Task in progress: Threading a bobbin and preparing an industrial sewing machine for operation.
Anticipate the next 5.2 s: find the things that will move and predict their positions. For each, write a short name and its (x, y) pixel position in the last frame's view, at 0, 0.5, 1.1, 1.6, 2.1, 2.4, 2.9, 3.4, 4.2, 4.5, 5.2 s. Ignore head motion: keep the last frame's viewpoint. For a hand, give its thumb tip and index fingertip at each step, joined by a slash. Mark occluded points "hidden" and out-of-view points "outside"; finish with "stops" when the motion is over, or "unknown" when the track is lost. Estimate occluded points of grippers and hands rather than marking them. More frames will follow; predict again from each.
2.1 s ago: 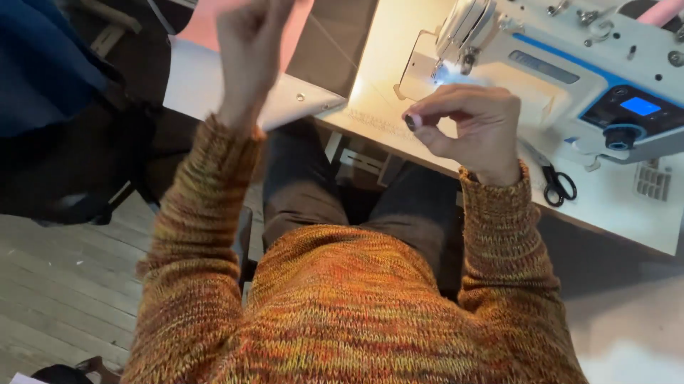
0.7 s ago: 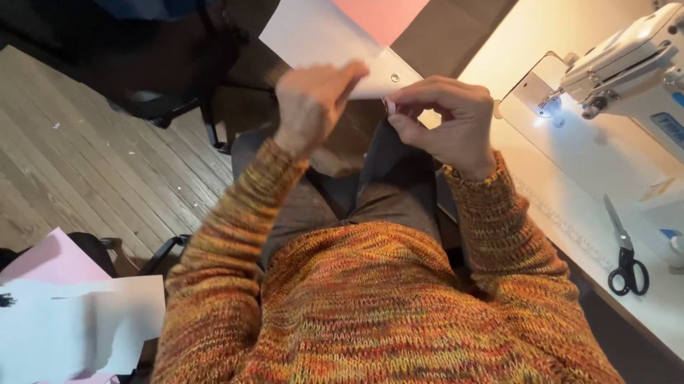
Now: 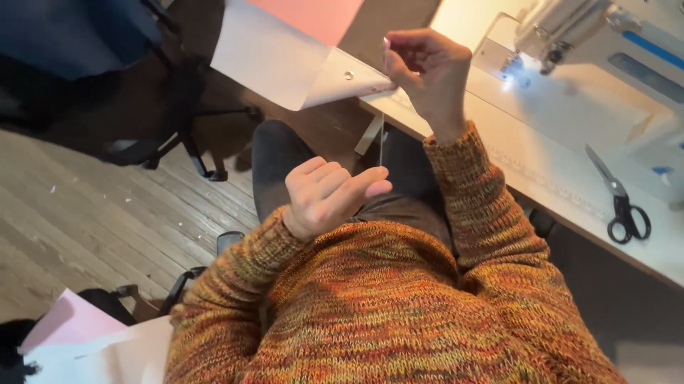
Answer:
small bobbin with pink thread: (386, 44) (431, 52) (412, 67) (421, 64) (446, 82) (466, 73) (462, 78) (439, 58) (415, 73) (441, 85) (506, 108)
left hand: (393, 189)/(386, 169) (364, 78)/(369, 45) (392, 89)/(396, 77) (389, 90)/(387, 76) (405, 109)/(407, 96) (399, 145)/(409, 132) (451, 79)/(479, 47) (431, 82)/(445, 55) (418, 88)/(422, 72) (444, 96)/(451, 67) (504, 116)/(510, 106)
right hand: (390, 49)/(389, 39) (431, 57)/(439, 39) (411, 73)/(415, 56) (425, 75)/(423, 54) (444, 93)/(454, 77) (472, 83)/(473, 64) (481, 72)/(465, 55) (451, 55)/(431, 59) (438, 80)/(415, 82) (459, 86)/(436, 90) (525, 119)/(502, 115)

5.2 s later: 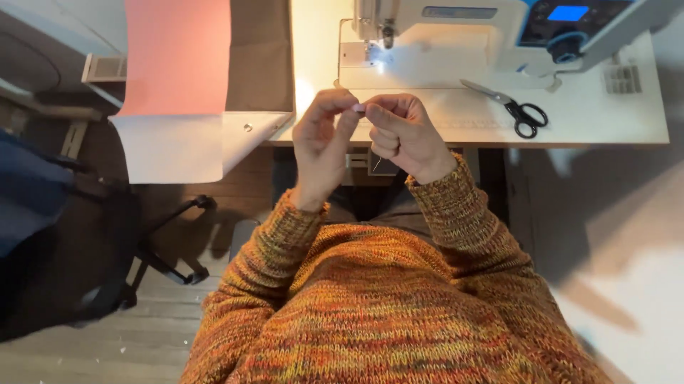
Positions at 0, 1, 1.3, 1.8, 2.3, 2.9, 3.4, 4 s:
small bobbin with pink thread: (358, 108) (388, 120) (384, 123) (374, 127) (360, 130) (280, 201) (205, 267) (210, 238)
left hand: (359, 115)/(358, 105) (389, 130)/(391, 111) (383, 133)/(387, 119) (377, 134)/(370, 120) (360, 136)/(356, 119) (248, 191)/(230, 181) (205, 270)/(187, 272) (219, 253)/(205, 245)
right hand: (378, 108)/(360, 113) (410, 114)/(393, 121) (408, 121)/(391, 127) (392, 120)/(375, 130) (374, 114)/(362, 126) (243, 169)/(249, 172) (204, 251)/(213, 262) (212, 227)/(218, 231)

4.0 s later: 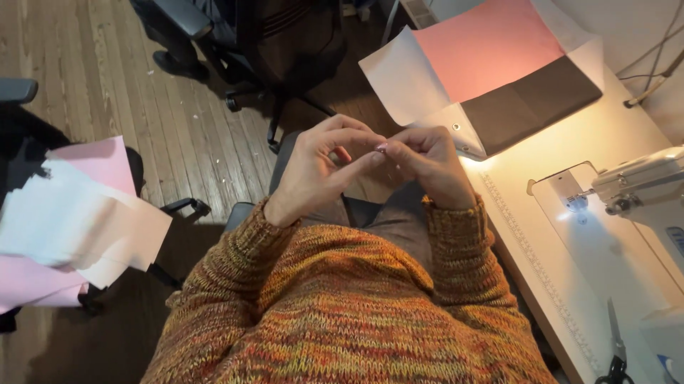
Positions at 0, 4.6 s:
right hand: (390, 146)/(381, 151) (485, 249)/(477, 242)

